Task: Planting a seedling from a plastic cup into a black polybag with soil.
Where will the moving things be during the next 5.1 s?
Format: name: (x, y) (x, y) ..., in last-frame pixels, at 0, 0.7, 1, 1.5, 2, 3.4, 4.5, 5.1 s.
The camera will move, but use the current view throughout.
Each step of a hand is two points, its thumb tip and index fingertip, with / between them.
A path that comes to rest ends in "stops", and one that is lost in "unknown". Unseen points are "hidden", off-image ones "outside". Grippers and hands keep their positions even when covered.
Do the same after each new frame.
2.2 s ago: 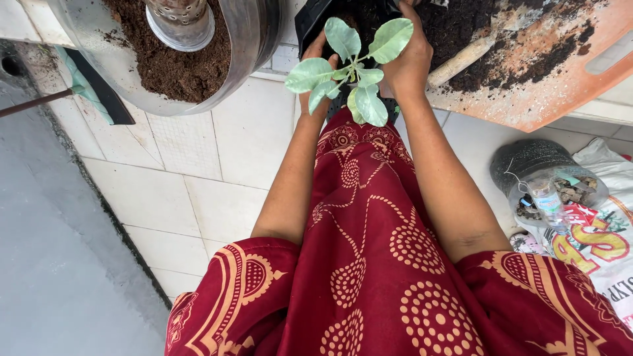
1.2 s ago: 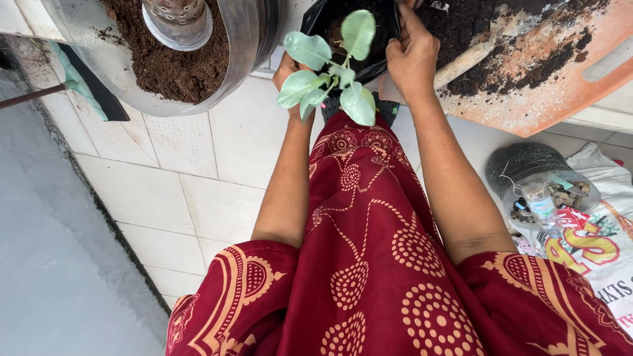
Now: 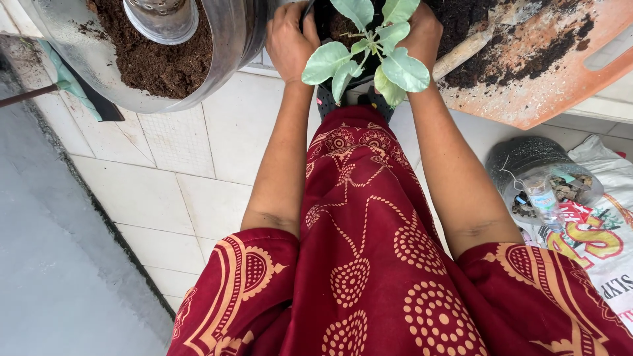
wooden-handled trowel: (487, 35) (487, 35) (487, 35) (487, 35) (487, 35) (620, 57) outside (554, 56)
left hand: (308, 14)/(305, 4) (316, 26)/(283, 0) (327, 67)/(292, 53) (342, 75)/(298, 49) (377, 94)/(377, 83) (446, 67)/(422, 41) (451, 58)/(412, 31) (474, 47)/(450, 3)
right hand: (391, 14)/(396, 6) (392, 9)/(403, 7) (391, 33)/(399, 16) (388, 53)/(405, 22) (455, 68)/(483, 51) (570, 81)/(615, 66) (602, 71)/(630, 48) (520, 82)/(546, 58)

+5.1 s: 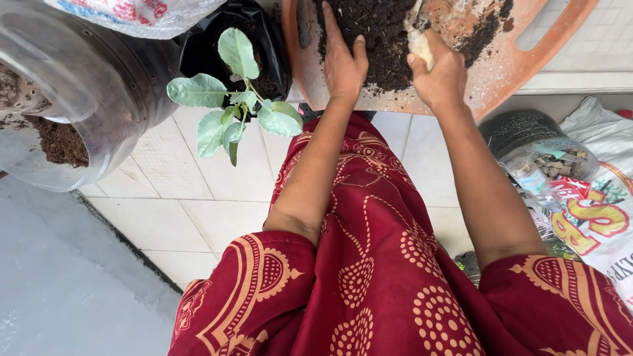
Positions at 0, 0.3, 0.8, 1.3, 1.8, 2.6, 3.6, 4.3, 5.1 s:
wooden-handled trowel: (413, 32) (412, 34) (419, 54) (339, 79) (281, 74) (282, 66) outside (434, 0) (418, 20)
left hand: (361, 39)/(320, 7) (372, 43)/(345, 1) (315, 84)/(298, 55) (264, 93)/(221, 75) (268, 95)/(228, 77) (273, 95)/(240, 75) (361, 53)/(327, 22) (383, 14)/outside (395, 24)/outside
right hand: (414, 59)/(431, 31) (415, 59)/(422, 39) (434, 76)/(439, 56) (372, 93)/(375, 63) (311, 93)/(315, 65) (320, 85)/(311, 58) (502, 20)/outside (448, 29)/(456, 6) (428, 46)/(430, 24)

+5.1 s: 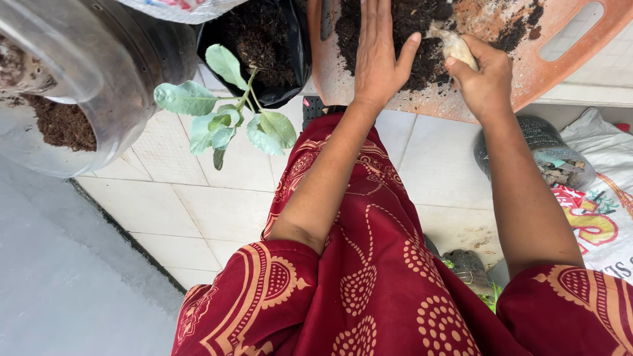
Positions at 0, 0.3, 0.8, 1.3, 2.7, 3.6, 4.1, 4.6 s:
wooden-handled trowel: (444, 36) (455, 45) (453, 70) (364, 94) (331, 77) (438, 55) outside outside
left hand: (417, 34)/outside (387, 64)/(360, 22) (302, 115)/(285, 88) (228, 92)/(234, 61) (232, 99)/(214, 88) (292, 121)/(280, 110) (374, 73)/(344, 55) (375, 31)/(340, 8)
right hand: (448, 61)/(453, 38) (460, 70)/(465, 48) (465, 95)/(470, 70) (382, 108)/(382, 76) (324, 94)/(329, 70) (460, 88)/(483, 51) (590, 20)/outside unknown

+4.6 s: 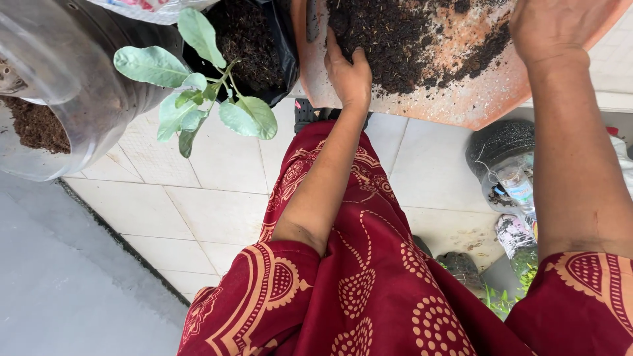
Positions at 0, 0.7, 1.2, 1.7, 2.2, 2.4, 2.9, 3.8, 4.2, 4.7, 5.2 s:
black polybag with seedling: (242, 51) (242, 51) (242, 51) (242, 51) (242, 51) (242, 51) (250, 89) (239, 102) (235, 107) (216, 101) (216, 101)
wooden-handled trowel: (503, 20) (446, 33) (415, 51) (432, 61) (438, 90) (417, 112) (318, 148) (313, 123) (301, 129) (379, 108) (399, 136)
left hand: (359, 51)/(325, 28) (359, 50)/(335, 10) (370, 49)/outside (381, 70)/(370, 26) (297, 123)/(290, 100) (261, 134)/(251, 124) (247, 132)/(241, 132) (242, 135)/(243, 133) (245, 133)/(239, 131) (259, 143)/(275, 142) (308, 119)/(313, 111)

